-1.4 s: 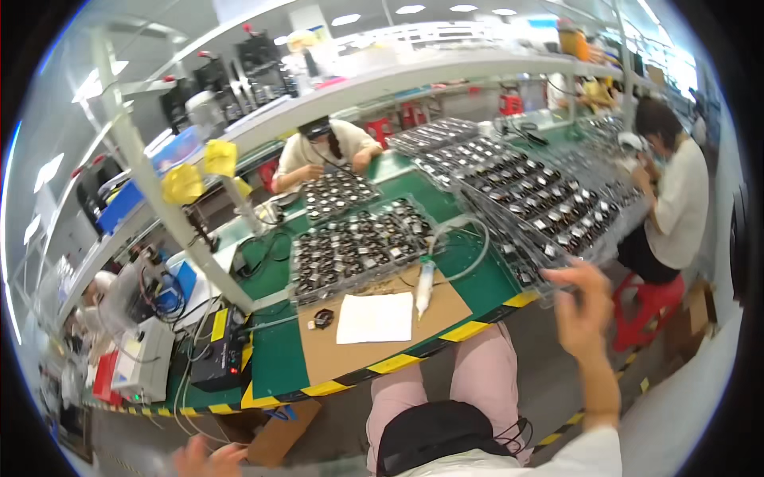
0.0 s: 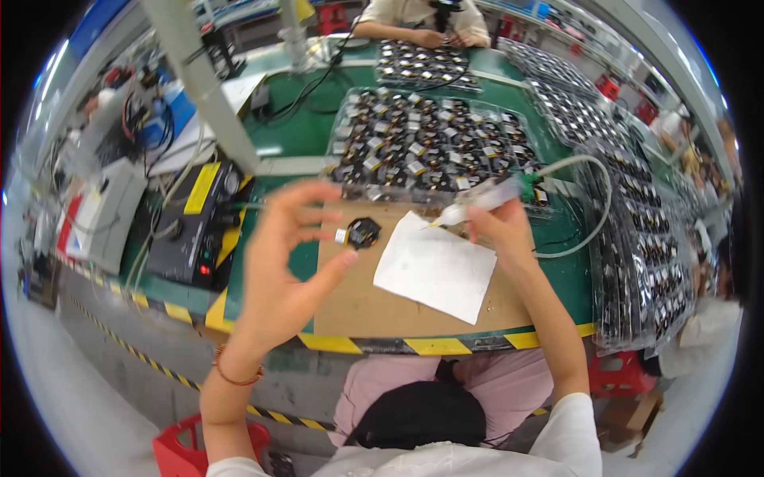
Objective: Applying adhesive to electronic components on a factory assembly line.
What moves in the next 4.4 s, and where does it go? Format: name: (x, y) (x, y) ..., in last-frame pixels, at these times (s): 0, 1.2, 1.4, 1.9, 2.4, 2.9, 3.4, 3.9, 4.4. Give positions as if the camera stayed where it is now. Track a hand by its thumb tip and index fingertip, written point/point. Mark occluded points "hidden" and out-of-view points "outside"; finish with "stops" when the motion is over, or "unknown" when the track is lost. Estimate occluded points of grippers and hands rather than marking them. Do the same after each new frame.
adhesive syringe with green cap: (487, 199) (482, 244) (486, 256) (489, 271) (450, 318) (439, 328) (436, 335) (433, 337) (430, 335)
round black electronic component with battery: (362, 233) (411, 334) (400, 313) (395, 299) (402, 302) (405, 304) (404, 304) stops
left hand: (349, 260)/(325, 188) (398, 360)/(419, 313) (394, 343)/(403, 300) (394, 324)/(390, 283) (398, 326)/(396, 287) (396, 326)/(404, 289) (396, 325)/(405, 288) stops
right hand: (473, 209)/(478, 194) (463, 260)/(473, 225) (454, 274)/(477, 238) (451, 297)/(482, 258) (430, 348)/(447, 310) (419, 343)/(435, 326) (415, 355)/(433, 332) stops

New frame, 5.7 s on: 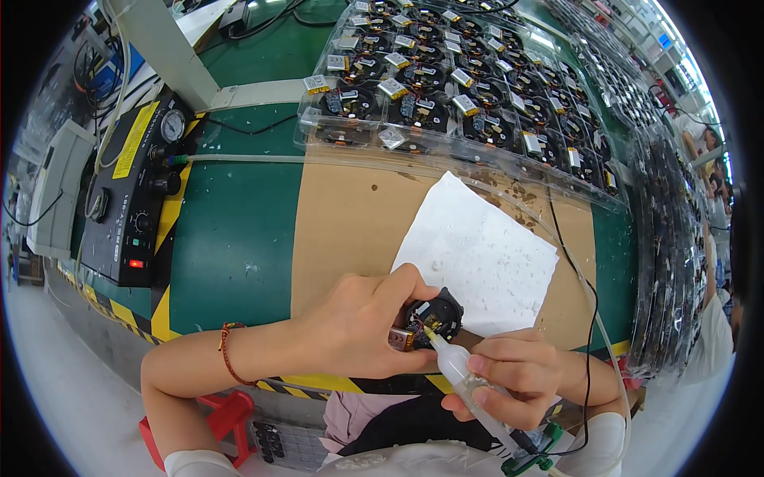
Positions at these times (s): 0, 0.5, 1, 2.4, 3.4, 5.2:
adhesive syringe with green cap: (483, 397) (490, 393) (505, 386) (536, 361) (540, 360) (534, 358)
round black electronic component with battery: (432, 318) (431, 319) (432, 319) (425, 335) stops
left hand: (429, 350)/(431, 294) (430, 359)/(421, 295) (430, 354)/(430, 295) (410, 365)/(426, 309) (412, 365)/(428, 311) (404, 366)/(432, 317)
right hand: (450, 395)/(481, 397) (453, 398)/(488, 388) (461, 392)/(501, 372) (481, 369)/(528, 327) (484, 373)/(532, 325) (476, 378)/(525, 330)

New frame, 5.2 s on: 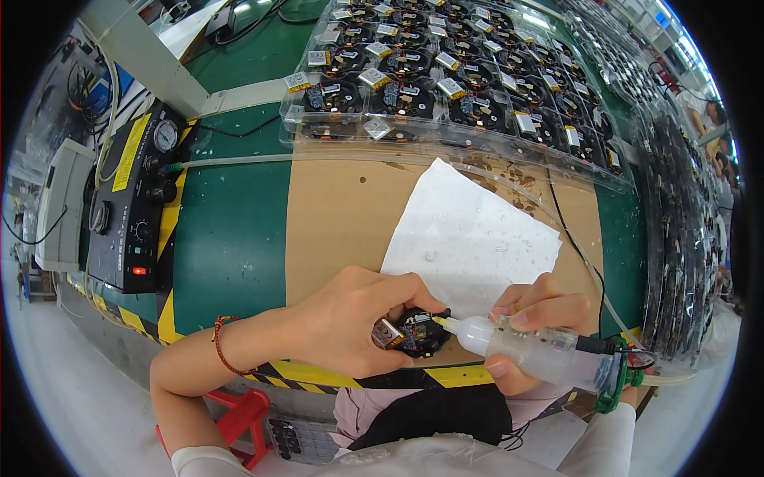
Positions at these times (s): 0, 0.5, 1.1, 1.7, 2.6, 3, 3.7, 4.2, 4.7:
adhesive syringe with green cap: (532, 352) (528, 349) (527, 343) (586, 310) (530, 365) (530, 365) (529, 365) (523, 368) (526, 361)
round black electronic component with battery: (421, 332) (419, 332) (419, 330) (413, 317) (412, 306) stops
left hand: (401, 360)/(428, 309) (407, 355)/(438, 310) (407, 354)/(435, 307) (412, 349)/(427, 292) (419, 310)/(413, 283) (418, 312)/(415, 285) (418, 311)/(415, 284) (417, 312)/(414, 283) (412, 317)/(411, 285)
right hand: (472, 373)/(522, 322) (471, 370)/(517, 315) (472, 360)/(513, 309) (544, 317)/(578, 269) (470, 399)/(521, 334) unknown

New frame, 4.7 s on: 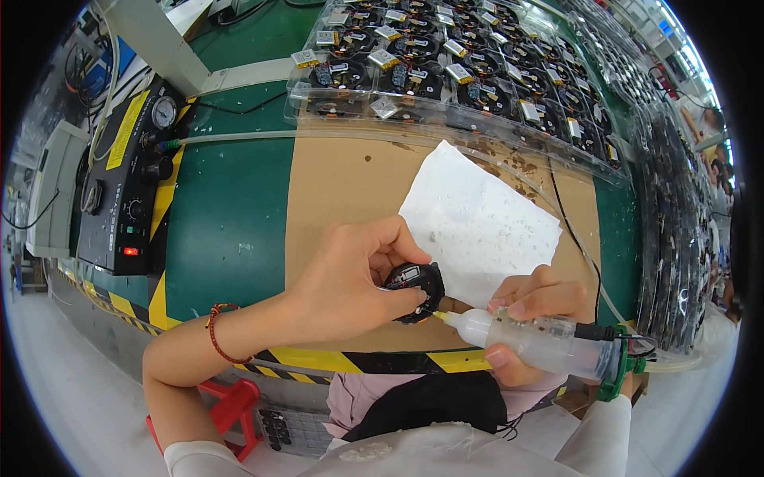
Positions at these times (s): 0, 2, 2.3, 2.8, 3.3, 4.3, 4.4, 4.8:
adhesive syringe with green cap: (535, 342) (560, 355) (544, 337) (601, 302) (592, 321) (566, 339) (565, 335) (556, 334)
round black electronic component with battery: (414, 291) (437, 290) (409, 292) (413, 291) (407, 310) (415, 317) stops
left hand: (416, 300)/(416, 266) (412, 296)/(414, 264) (414, 296)/(415, 267) (416, 299)/(424, 265) (410, 345)/(424, 285) (418, 349)/(420, 289) (422, 345)/(423, 287) (422, 346)/(427, 289)
right hand: (472, 371)/(524, 314) (475, 349)/(517, 299) (487, 351)/(523, 305) (559, 308)/(594, 258) (534, 324)/(577, 277) (510, 351)/(552, 300) (508, 350)/(549, 296) (500, 363)/(551, 304)

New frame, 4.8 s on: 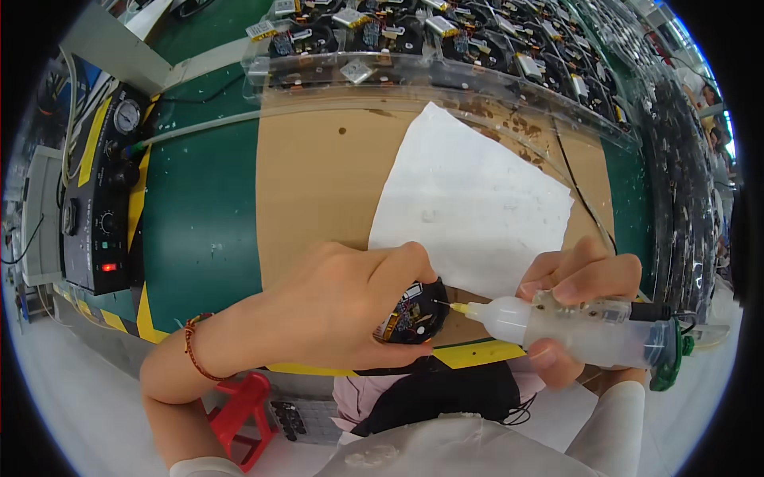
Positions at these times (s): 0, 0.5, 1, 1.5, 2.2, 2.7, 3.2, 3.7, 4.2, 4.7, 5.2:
adhesive syringe with green cap: (575, 332) (559, 334) (563, 336) (564, 331) (566, 326) (565, 329) (593, 323) (524, 356) (519, 331) (510, 331) (511, 318)
round black electronic component with battery: (414, 312) (412, 314) (413, 314) (413, 313) (413, 311) (410, 313) (379, 302) outside outside hidden hidden
round black electronic component with battery: hidden hidden hidden hidden hidden hidden hidden hidden hidden (531, 2) outside
left hand: (420, 343)/(420, 280) (412, 342)/(416, 282) (413, 346)/(419, 281) (415, 346)/(418, 281) (415, 346)/(418, 279) (414, 349)/(416, 282) (387, 346)/(397, 255) (479, 24)/outside outside outside outside
right hand: (510, 367)/(569, 296) (488, 359)/(545, 298) (492, 357)/(538, 301) (496, 355)/(542, 297) (493, 348)/(542, 287) (489, 351)/(536, 293) (517, 318)/(582, 274) (501, 344)/(519, 343) (504, 323)/(513, 316) (494, 317)/(503, 308) (494, 308)/(504, 297)

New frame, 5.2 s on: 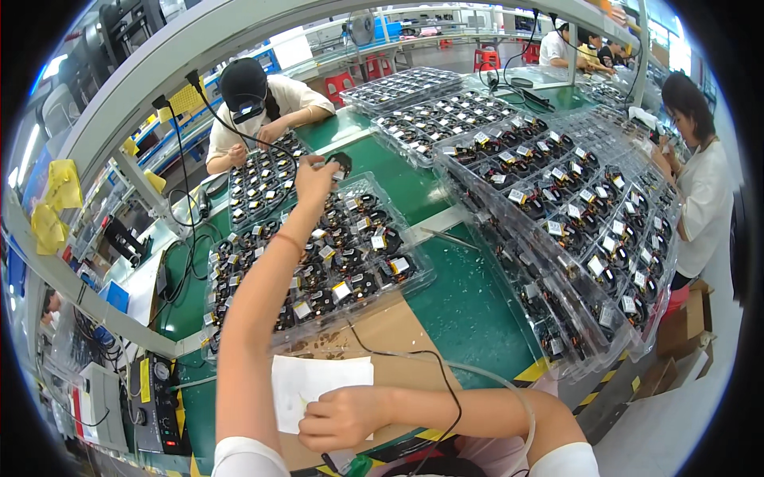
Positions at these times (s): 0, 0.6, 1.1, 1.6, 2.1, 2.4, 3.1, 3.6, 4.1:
adhesive syringe with green cap: (334, 444) (340, 380) (357, 366) (355, 376) (341, 438) (329, 461) (329, 470) stops
round black electronic component with battery: (338, 166) (251, 371) (311, 447) (314, 454) (310, 445) (309, 447) (309, 444) stops
left hand: (332, 168)/(321, 165) (243, 376)/(238, 356) (317, 472)/(309, 430) (319, 476)/(310, 439) (318, 461)/(304, 428) stops
right hand: (320, 440)/(313, 434) (311, 395)/(315, 374) (328, 374)/(336, 349) (330, 386)/(337, 359) (330, 457)/(329, 416) (326, 476)/(317, 447) outside/(310, 459) stops

